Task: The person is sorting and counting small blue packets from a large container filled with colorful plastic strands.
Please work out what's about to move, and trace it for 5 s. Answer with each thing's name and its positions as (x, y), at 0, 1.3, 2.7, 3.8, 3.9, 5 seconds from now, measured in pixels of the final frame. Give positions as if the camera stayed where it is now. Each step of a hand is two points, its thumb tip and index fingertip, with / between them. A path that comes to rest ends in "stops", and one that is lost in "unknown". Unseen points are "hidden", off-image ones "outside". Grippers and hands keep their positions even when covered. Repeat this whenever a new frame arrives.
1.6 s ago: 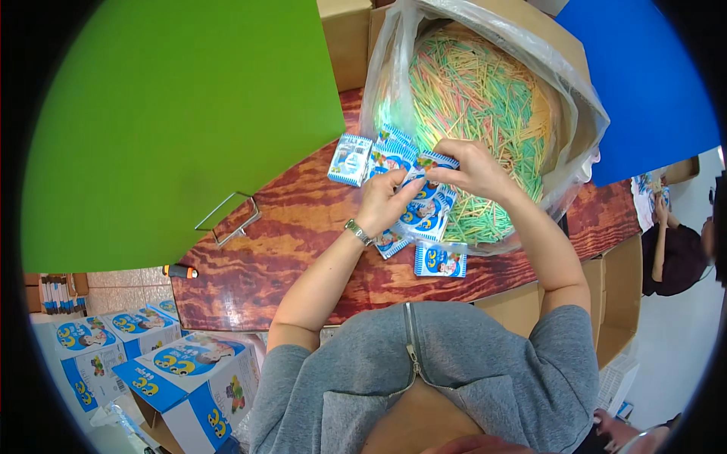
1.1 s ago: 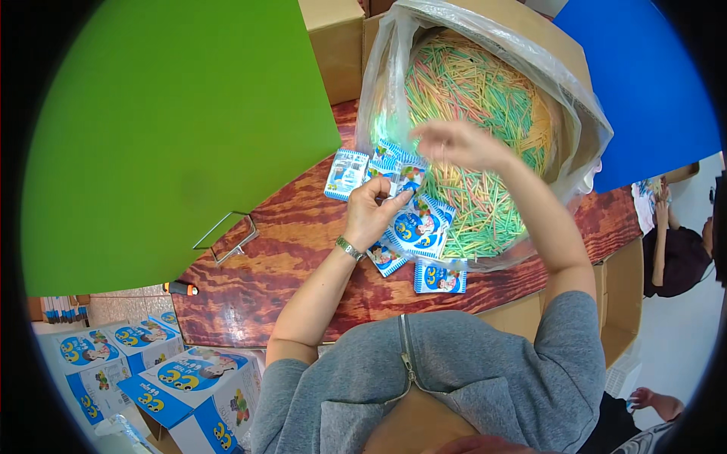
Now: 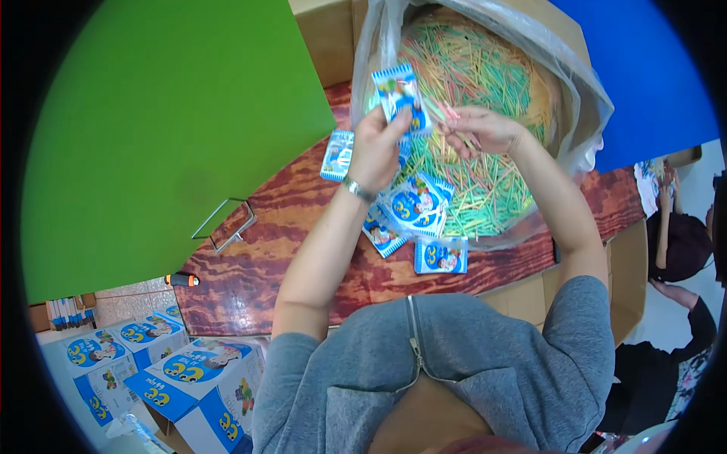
blue snack packet: (401, 100) (413, 160) (379, 162) (373, 155) stops
blue snack packet: (417, 204) (417, 204) (417, 204) (429, 183) (430, 181) (397, 166)
bunch of colorful sticks: (450, 120) (456, 134) hidden hidden hidden hidden
left hand: (410, 114)/(416, 107) (408, 174)/(396, 167) (374, 182)/(372, 171) (416, 180)/(411, 177) (417, 179)/(413, 179) (402, 176)/(387, 182)
right hand: (450, 117)/(446, 128) (454, 149)/(458, 140) (386, 159)/(386, 141) (428, 169)/(433, 160) (428, 169)/(433, 160) (408, 59)/(411, 52)

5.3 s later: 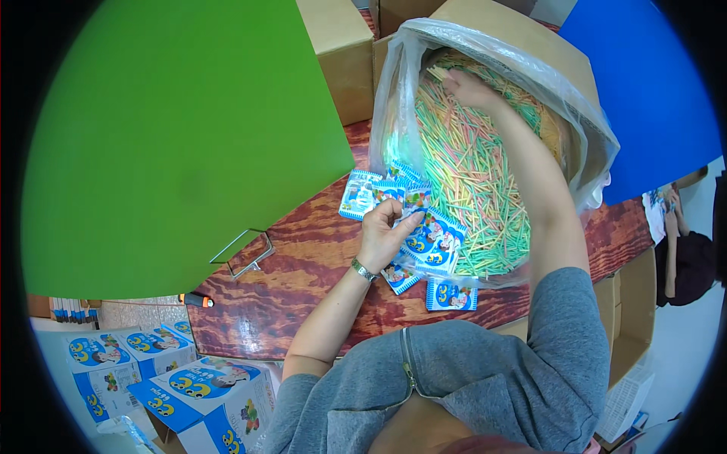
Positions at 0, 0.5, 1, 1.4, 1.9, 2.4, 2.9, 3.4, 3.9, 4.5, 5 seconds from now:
blue snack packet: (416, 204) (444, 189) (421, 209) (411, 212) (419, 219) (404, 202) (390, 201) (396, 202) (383, 200) stops
blue snack packet: (434, 241) (434, 241) (434, 241) (434, 241) (434, 241) (434, 241) (434, 241) (429, 229) (435, 219) (415, 208) (415, 204)
bunch of colorful sticks: (442, 76) (447, 116) (452, 196) (435, 205) (436, 210) hidden hidden hidden hidden hidden hidden
left hand: (419, 215)/(402, 222) (445, 194)/(442, 190) (422, 219)/(405, 217) (419, 224)/(402, 216) (416, 223)/(405, 215) (398, 210)/(401, 198) (389, 225)/(392, 210) (385, 219)/(387, 203) (427, 222)/(426, 224) (417, 220)/(399, 225) (414, 220)/(402, 221)
right hand: (441, 85)/(445, 87) (453, 193)/(445, 199) (456, 205)/(439, 180) (444, 213)/(401, 178) (447, 218)/(406, 177) (419, 206)/(396, 168) (408, 202)/(413, 184) (439, 209)/(440, 200) (434, 208)/(435, 197) (425, 94)/(425, 87) (426, 96)/(428, 87)

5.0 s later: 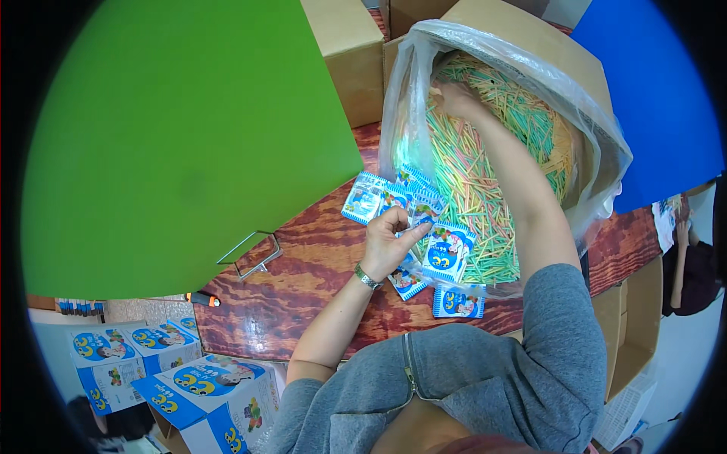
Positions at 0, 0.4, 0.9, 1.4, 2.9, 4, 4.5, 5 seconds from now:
blue snack packet: (424, 211) (419, 194) (435, 214) (454, 229) (417, 231) (382, 228) (380, 224) (389, 216)
bunch of colorful sticks: (436, 95) (473, 134) (478, 183) (469, 176) (450, 210) hidden hidden hidden
left hand: (423, 228)/(410, 228) (429, 204)/(423, 197) (443, 215)/(445, 201) (455, 227)/(458, 216) (405, 231)/(406, 222) (373, 225)/(372, 209) (381, 231)/(369, 225) (389, 227)/(379, 210)
right hand: (437, 100)/(439, 90) (471, 134)/(465, 142) (468, 173)/(456, 176) (461, 177)/(453, 170) (456, 230)/(476, 212) (400, 214)/(385, 194) (396, 217)/(381, 194) (420, 174)/(422, 169)

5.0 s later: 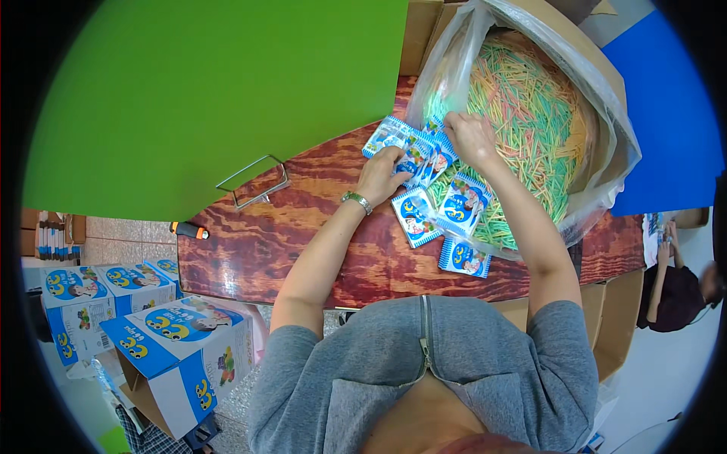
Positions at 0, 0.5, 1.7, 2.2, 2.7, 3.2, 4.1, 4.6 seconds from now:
stack of blue snack packets: hidden (416, 165) (415, 164) (356, 212) (355, 211) (362, 225) stops
left hand: (407, 175)/(400, 157) (413, 187)/(388, 125) (413, 188)/(402, 151) (363, 229)/(344, 196) (372, 233)/(331, 194) (378, 247)/(338, 204) (376, 240)/(343, 202) (373, 240)/(346, 204)
right hand: (448, 130)/(451, 125) (435, 169)/(432, 155) (420, 180)/(414, 143) (369, 225)/(346, 178) (366, 203)/(363, 165) (371, 202)/(356, 175) (358, 234)/(356, 182) (370, 237)/(354, 192)

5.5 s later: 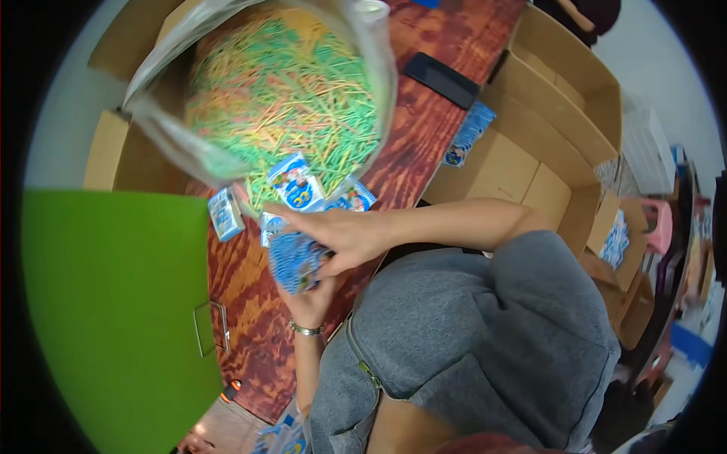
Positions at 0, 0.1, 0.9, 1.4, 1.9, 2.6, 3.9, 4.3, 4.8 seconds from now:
stack of blue snack packets: (298, 260) (377, 228) (451, 153) (452, 155) hidden hidden hidden hidden hidden
blue snack packet: (295, 185) (295, 185) (295, 185) (295, 185) (295, 185) (304, 180) (259, 187) (270, 198) (279, 196)
left hand: (329, 266)/(298, 247) (388, 249)/(353, 199) (412, 239)/(398, 206) (398, 238)/(387, 212) (373, 248)/(367, 233) (314, 209)/(306, 201) (267, 191)/(265, 203) (274, 200)/(276, 210) (286, 205)/(283, 200)
right hand: (325, 279)/(269, 209) (391, 255)/(359, 180) (443, 171)/(456, 156) (437, 171)/(464, 158) (467, 131)/(473, 125) (300, 159)/(296, 150) (215, 134)/(215, 130) (206, 102)/(208, 94) (212, 95)/(210, 91)

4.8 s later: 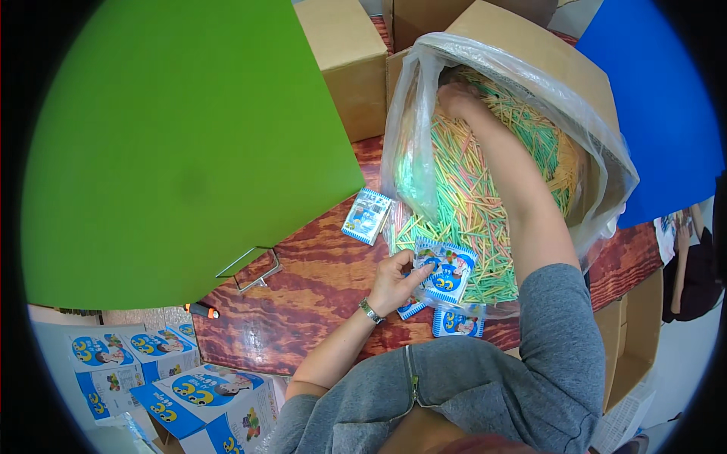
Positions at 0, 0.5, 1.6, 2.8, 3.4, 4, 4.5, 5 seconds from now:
blue snack packet: (428, 258) (430, 225) (415, 230) (401, 206) stops
blue snack packet: (452, 274) (452, 274) (452, 274) (452, 274) (451, 265) (432, 225) (427, 236) (427, 234)
bunch of colorful sticks: hidden (473, 156) (427, 219) hidden hidden hidden hidden hidden
left hand: (426, 269)/(425, 261) (430, 236)/(418, 236) (419, 239)/(412, 222) (405, 229)/(405, 215) (435, 249)/(431, 232) (433, 242)/(421, 243) (423, 251)/(415, 249) (422, 252)/(417, 249)
right hand: (449, 106)/(447, 97) (479, 166)/(482, 167) (443, 231)/(439, 206) (420, 207)/(407, 184) (468, 242)/(468, 233) (450, 141)/(445, 134) (439, 102)/(438, 96) (462, 115)/(462, 109)

